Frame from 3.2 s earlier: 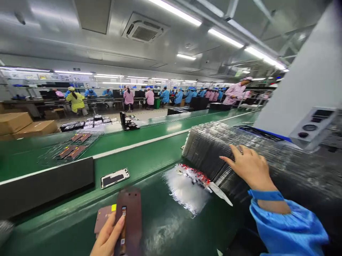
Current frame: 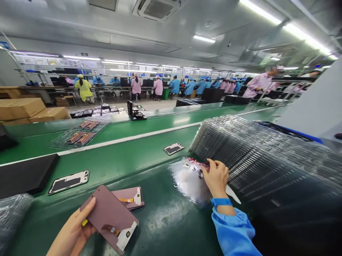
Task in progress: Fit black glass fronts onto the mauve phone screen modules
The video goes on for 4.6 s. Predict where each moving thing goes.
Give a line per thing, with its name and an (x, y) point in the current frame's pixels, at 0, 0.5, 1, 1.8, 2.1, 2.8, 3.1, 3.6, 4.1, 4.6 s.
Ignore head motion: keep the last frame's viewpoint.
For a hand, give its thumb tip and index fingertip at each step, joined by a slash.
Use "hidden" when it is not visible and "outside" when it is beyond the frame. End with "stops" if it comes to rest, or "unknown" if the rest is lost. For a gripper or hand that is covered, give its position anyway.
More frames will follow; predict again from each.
mauve-backed screen module: (110, 218) (153, 203) (157, 186) (160, 199) (149, 207) (135, 231) (132, 233) stops
black and silver phone frame: (68, 182) (68, 182) (61, 186) (105, 213) (112, 244) (93, 242) (94, 242) (93, 242) (95, 241) (102, 237)
left hand: (102, 200)/(105, 197) (121, 186)/(124, 178) (63, 180)/(59, 176) (86, 222)/(91, 193) outside/(110, 207) outside/(118, 208) outside/(119, 208) outside/(120, 207) outside/(120, 209) outside/(120, 210)
right hand: (200, 164)/(202, 163) (156, 189)/(140, 213) (163, 175)/(147, 190) (169, 197)/(153, 182) (154, 236)/(146, 195) outside/(127, 223) outside/(126, 222) outside/(125, 222) outside/(125, 224) outside/(125, 225)

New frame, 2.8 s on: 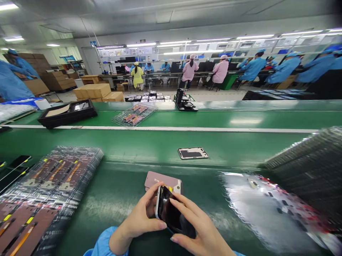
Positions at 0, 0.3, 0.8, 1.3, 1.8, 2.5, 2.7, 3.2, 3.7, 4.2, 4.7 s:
mauve-backed screen module: (176, 212) (173, 211) (173, 212) (174, 211) (178, 210) (178, 206) (169, 199) (175, 181) (176, 179) (175, 178) (174, 174)
black and silver phone frame: (159, 206) (159, 206) (158, 205) (160, 206) (164, 206) (177, 207) (170, 200) (176, 181) (177, 180) (176, 178) (173, 174)
left hand: (163, 230)/(163, 185) (164, 233)/(164, 185) (165, 230)/(165, 185) (166, 231)/(165, 186) (165, 234)/(165, 187) (154, 189)/(163, 184) (149, 178)/(160, 175) (171, 216)/(173, 214) (170, 210)/(165, 221) (164, 200)/(168, 215) (168, 193)/(166, 207)
right hand: (174, 236)/(171, 201) (172, 235)/(170, 200) (172, 234)/(170, 200) (172, 236)/(169, 202) (173, 238)/(170, 203) (182, 235)/(179, 187) (185, 204)/(171, 201) (186, 198)/(178, 200) (189, 198)/(176, 196) (185, 202)/(174, 192) (181, 195)/(177, 187)

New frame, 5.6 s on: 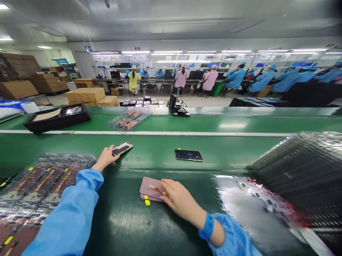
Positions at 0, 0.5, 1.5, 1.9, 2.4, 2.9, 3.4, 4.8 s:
mauve-backed screen module: (155, 188) (158, 190) (174, 200) (177, 210) (175, 209) (170, 216) stops
black and silver phone frame: (122, 149) (116, 156) (163, 216) (163, 220) (167, 221) (155, 209) (155, 209) (158, 208)
left hand: (118, 152)/(115, 147) (110, 155)/(103, 149) (146, 213)/(152, 183) (149, 216)/(155, 186) (155, 221)/(160, 188) (158, 225)/(157, 187) (158, 226)/(158, 187) (156, 233)/(159, 189)
right hand: (164, 195)/(160, 184) (170, 204)/(158, 195) (179, 222)/(172, 195) (177, 229)/(170, 199) (173, 231)/(168, 199) (167, 240)/(162, 205) (167, 241)/(164, 205) (167, 250)/(164, 206)

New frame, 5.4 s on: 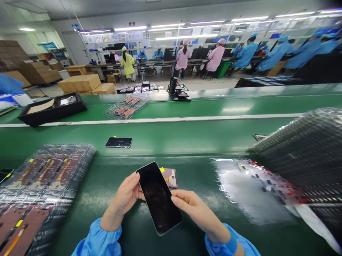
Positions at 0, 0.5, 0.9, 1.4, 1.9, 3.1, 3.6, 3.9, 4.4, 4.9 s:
mauve-backed screen module: (159, 198) (169, 182) (164, 178) (162, 175) (163, 170) (98, 153) stops
black and silver phone frame: (159, 199) (169, 183) (164, 179) (163, 177) (162, 173) hidden hidden hidden hidden hidden
mauve-backed screen module: hidden hidden hidden hidden hidden outside outside outside (164, 207) (164, 206)
left hand: (141, 174)/(151, 174) (159, 193)/(163, 200) (157, 191)/(153, 202) (155, 187)/(155, 199) (158, 194)/(151, 206) (92, 151)/(92, 149) outside outside (159, 204)/(165, 196) (162, 197)/(167, 191)
right hand: (171, 197)/(162, 200) (178, 186)/(177, 195) (176, 190)/(165, 185) (176, 197)/(169, 176) (181, 187)/(169, 178) unknown

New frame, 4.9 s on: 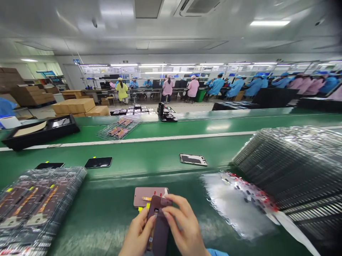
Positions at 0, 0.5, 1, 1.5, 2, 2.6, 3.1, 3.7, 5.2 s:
mauve-backed screen module: (159, 225) (165, 234) (160, 228) (164, 236) (157, 212) (161, 201) (186, 201) (191, 197) (172, 217)
black and silver phone frame: (193, 160) (193, 160) (193, 160) (193, 160) (193, 160) (193, 160) (193, 160) (149, 158) (156, 212)
clear protective film: hidden hidden hidden (163, 236) (201, 210) (230, 190) hidden hidden hidden
left hand: (157, 216)/(162, 211) (162, 227)/(163, 230) (156, 211)/(161, 221) (168, 214)/(166, 225) (155, 187)/(154, 192) (154, 184)/(155, 184) (167, 171)/(168, 175) (140, 162)/(138, 156) (147, 240)/(149, 194)
right hand: (168, 213)/(162, 213) (168, 213)/(162, 212) (165, 231)/(157, 230) (166, 245)/(161, 246) unknown

